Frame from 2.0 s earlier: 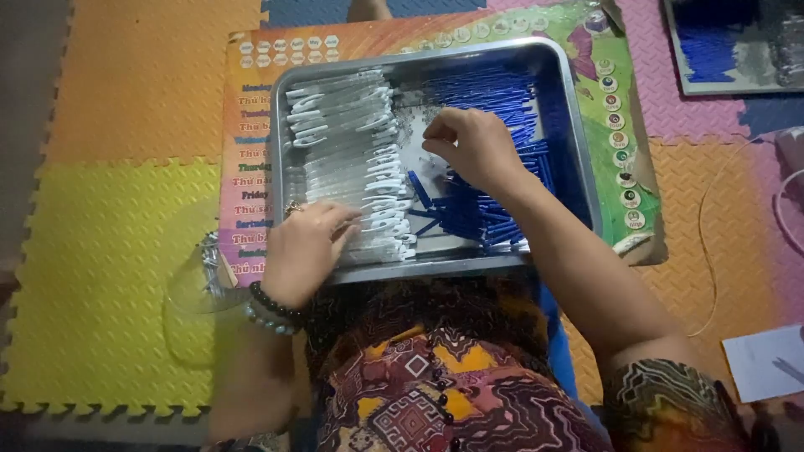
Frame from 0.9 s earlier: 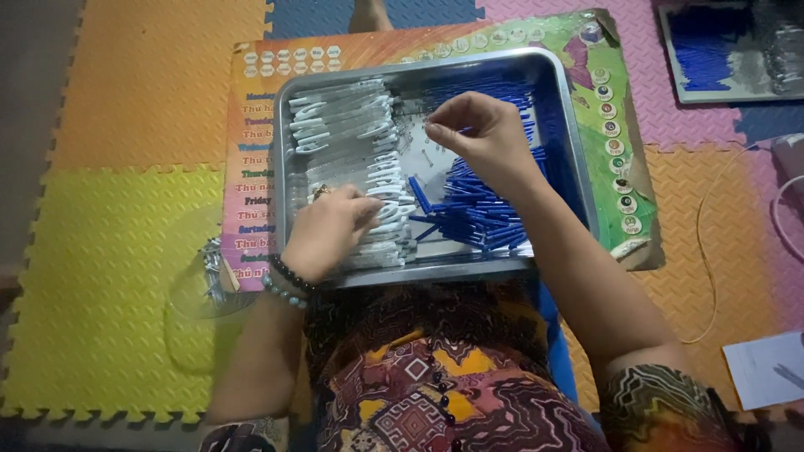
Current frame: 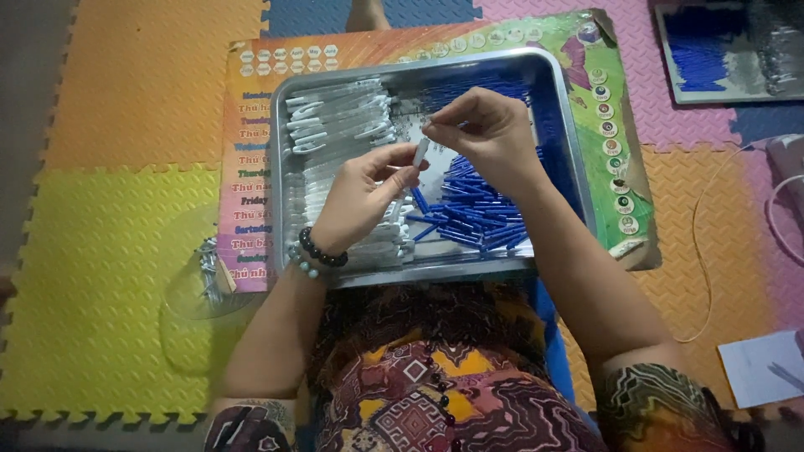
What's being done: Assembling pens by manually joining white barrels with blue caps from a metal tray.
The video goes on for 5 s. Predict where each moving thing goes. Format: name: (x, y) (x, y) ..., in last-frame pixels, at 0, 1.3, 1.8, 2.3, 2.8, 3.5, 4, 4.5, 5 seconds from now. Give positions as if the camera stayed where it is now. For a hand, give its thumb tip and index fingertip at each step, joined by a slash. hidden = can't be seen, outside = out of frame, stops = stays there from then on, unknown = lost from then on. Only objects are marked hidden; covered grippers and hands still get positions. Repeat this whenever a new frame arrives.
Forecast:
white translucent pen barrel: (413, 173) (405, 184) (414, 188) (393, 161) (392, 163) (412, 182) (419, 191) stops
blue pen cap piece: (420, 200) (420, 200) (420, 200) (420, 200) (421, 184) (433, 151) (432, 141) stops
thin blue ink refill: hidden (431, 131) (425, 157) hidden hidden hidden hidden hidden hidden
left hand: (415, 169)/(421, 147) (402, 169)/(407, 132) (411, 185)/(424, 150) (389, 153)/(377, 96) (384, 152)/(380, 110) (414, 174)/(417, 143) (417, 189)/(428, 161) stops
right hand: (431, 129)/(434, 121) (443, 120)/(443, 119) (431, 144)/(433, 141) (432, 165)/(428, 162) (426, 192)/(420, 172) (439, 127)/(439, 113) (441, 117)/(443, 94) (441, 119)/(432, 112) (444, 118)/(433, 113)

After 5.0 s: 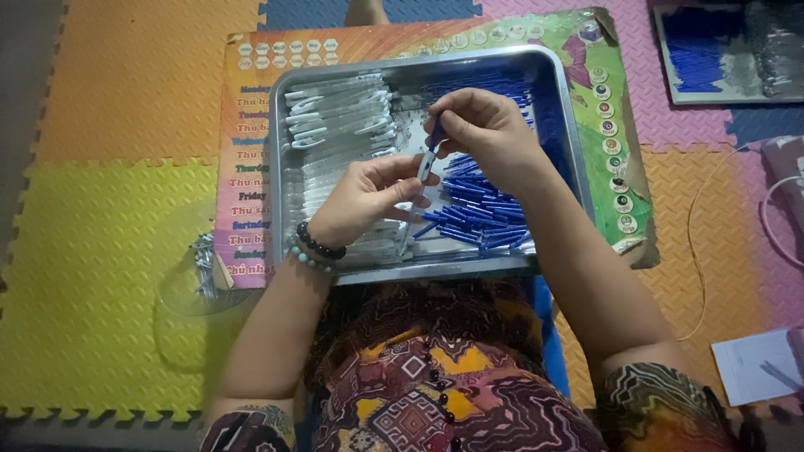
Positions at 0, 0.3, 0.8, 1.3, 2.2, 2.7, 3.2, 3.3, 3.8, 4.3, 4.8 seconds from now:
white translucent pen barrel: (418, 190) (420, 191) (418, 190) (416, 195) (414, 197) (415, 205) (413, 206) (413, 206) (420, 178) stops
blue pen cap piece: (436, 132) (435, 133) (434, 142) (426, 148) hidden hidden hidden hidden hidden hidden hidden
right hand: (445, 115)/(434, 110) (445, 116)/(433, 110) (437, 121)/(437, 121) (432, 134)/(427, 135) (430, 141)/(425, 144) (430, 146)/(431, 148) (428, 142)/(429, 145) (427, 141)/(428, 145) (439, 116)/(433, 120) (442, 116)/(439, 126) (439, 116)/(442, 130)

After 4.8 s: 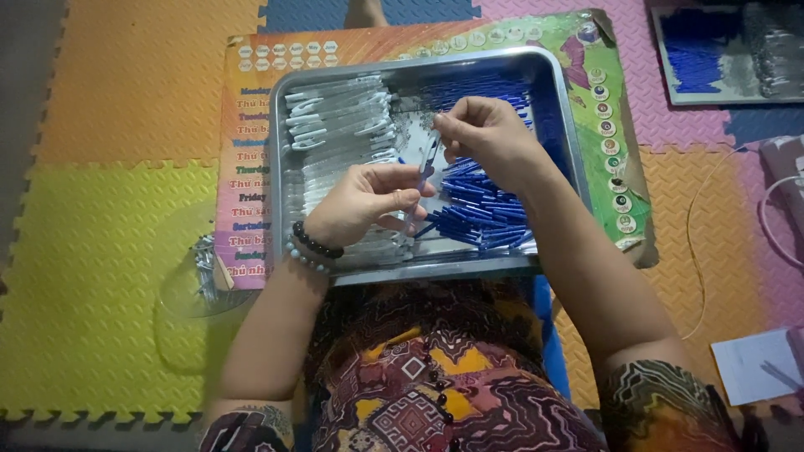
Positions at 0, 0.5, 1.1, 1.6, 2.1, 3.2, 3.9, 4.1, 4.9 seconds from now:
white translucent pen barrel: (423, 178) (422, 179) (167, 163) hidden hidden hidden hidden hidden hidden
white translucent pen barrel: hidden hidden hidden hidden (371, 218) (409, 171) (400, 183) (401, 189) (411, 193)
thin blue ink refill: hidden hidden hidden hidden hidden hidden (465, 142) (448, 128) (427, 155)
left hand: (414, 194)/(426, 171) (412, 195)/(426, 171) (188, 204)/(171, 184) (179, 200)/(169, 180) (367, 218)/(373, 222) (406, 171)/(412, 144) (393, 164)/(398, 143) (398, 169)/(403, 148) (409, 189)/(420, 165)
right hand: (439, 117)/(441, 131) (438, 116)/(444, 132) (429, 148)/(425, 143) (434, 152)/(436, 150) (429, 144)/(421, 131) (421, 139)/(417, 134) (478, 147)/(478, 149) (457, 120)/(457, 120) (437, 140)/(435, 139)

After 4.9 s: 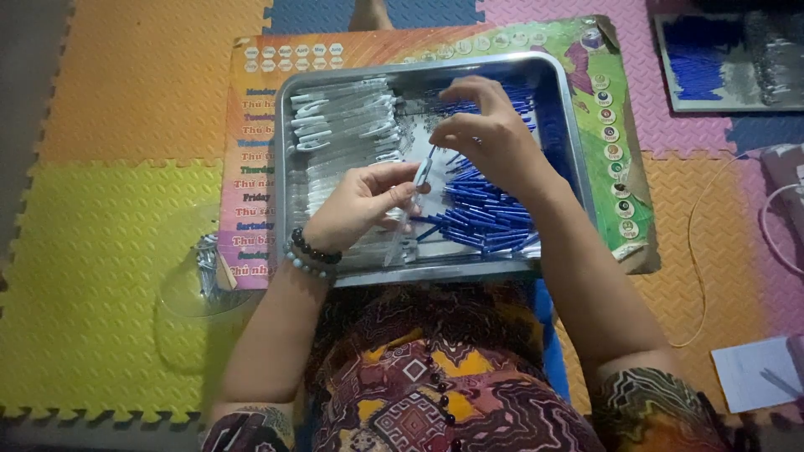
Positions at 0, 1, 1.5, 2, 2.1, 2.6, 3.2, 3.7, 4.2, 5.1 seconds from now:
white translucent pen barrel: (413, 195) (399, 186) (405, 203) (414, 198) (414, 199) (411, 201) (410, 210) (377, 170) (147, 202) hidden
left hand: (411, 190)/(423, 167) (395, 167)/(400, 145) (406, 180)/(412, 159) (413, 191)/(421, 166) (411, 191)/(423, 167) (410, 186)/(419, 165) (409, 187)/(420, 167) (372, 162)/(378, 140) (160, 215)/(143, 195) (362, 234)/(372, 227)
right hand: (440, 142)/(438, 141) (434, 149)/(435, 138) (442, 132)/(432, 132) (439, 130)/(436, 125) (439, 133)/(433, 124) (430, 144)/(425, 142) (426, 154)/(423, 152) (433, 162)/(433, 159) (423, 183)/(430, 176) (428, 146)/(425, 140)

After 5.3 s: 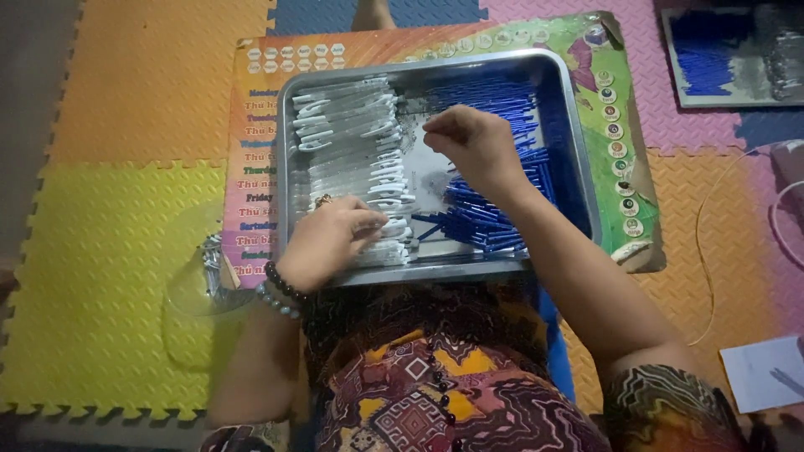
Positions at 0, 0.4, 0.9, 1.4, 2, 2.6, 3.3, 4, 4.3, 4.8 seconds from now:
white translucent pen barrel: (374, 226) (388, 174) (409, 181) (401, 185) (400, 186) (403, 190) (410, 190) (408, 188) (401, 189) (401, 189)
thin blue ink refill: hidden hidden hidden hidden hidden (470, 148) (428, 148) hidden hidden hidden
left hand: (376, 234)/(381, 225) (391, 177)/(391, 152) (414, 180)/(414, 157) (405, 169)/(402, 146) (401, 170)/(400, 151) (404, 175)/(404, 157) (411, 189)/(418, 171) (407, 182)/(411, 162) (398, 172)/(401, 150) (399, 174)/(402, 154)
right hand: (432, 141)/(428, 130) (431, 123)/(435, 117) (422, 137)/(427, 130) (467, 135)/(471, 133) (476, 142)/(482, 149) (478, 143)/(482, 146) (447, 127)/(441, 126) (442, 131)/(429, 104) (453, 171)/(453, 169) (467, 197)/(464, 188)

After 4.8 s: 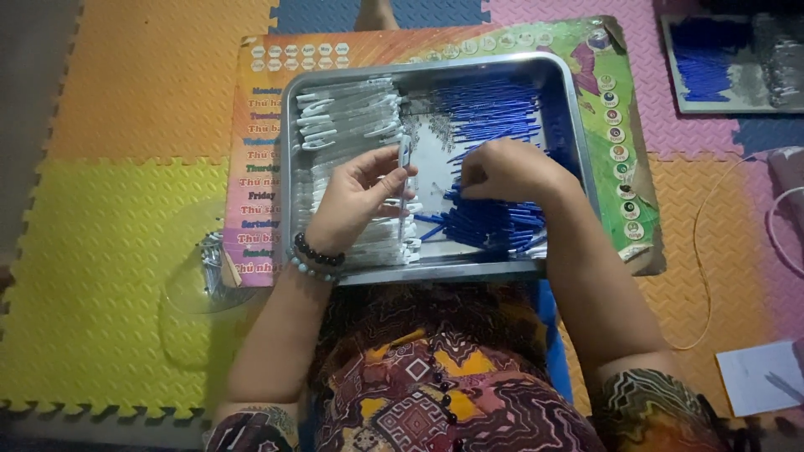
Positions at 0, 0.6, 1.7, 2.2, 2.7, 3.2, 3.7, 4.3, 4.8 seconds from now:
white translucent pen barrel: (403, 186) (410, 194) (412, 212) (412, 194) (414, 194) (411, 210) (410, 214) stops
blue pen cap piece: (460, 190) (446, 159) (446, 168) (442, 143) (437, 152) hidden hidden hidden hidden
left hand: (401, 170)/(404, 151) (411, 180)/(415, 159) (420, 204)/(427, 184) (415, 193)/(421, 168) (415, 192)/(422, 167) (416, 190)/(422, 170) (415, 190)/(422, 174) stops
right hand: (469, 194)/(466, 185) (450, 157)/(432, 129) (439, 176)/(445, 162) (452, 133)/(442, 123) (445, 146)/(439, 138) (432, 152)/(427, 152) (432, 157)/(429, 157) (430, 159)/(428, 159) (431, 159)/(434, 163)

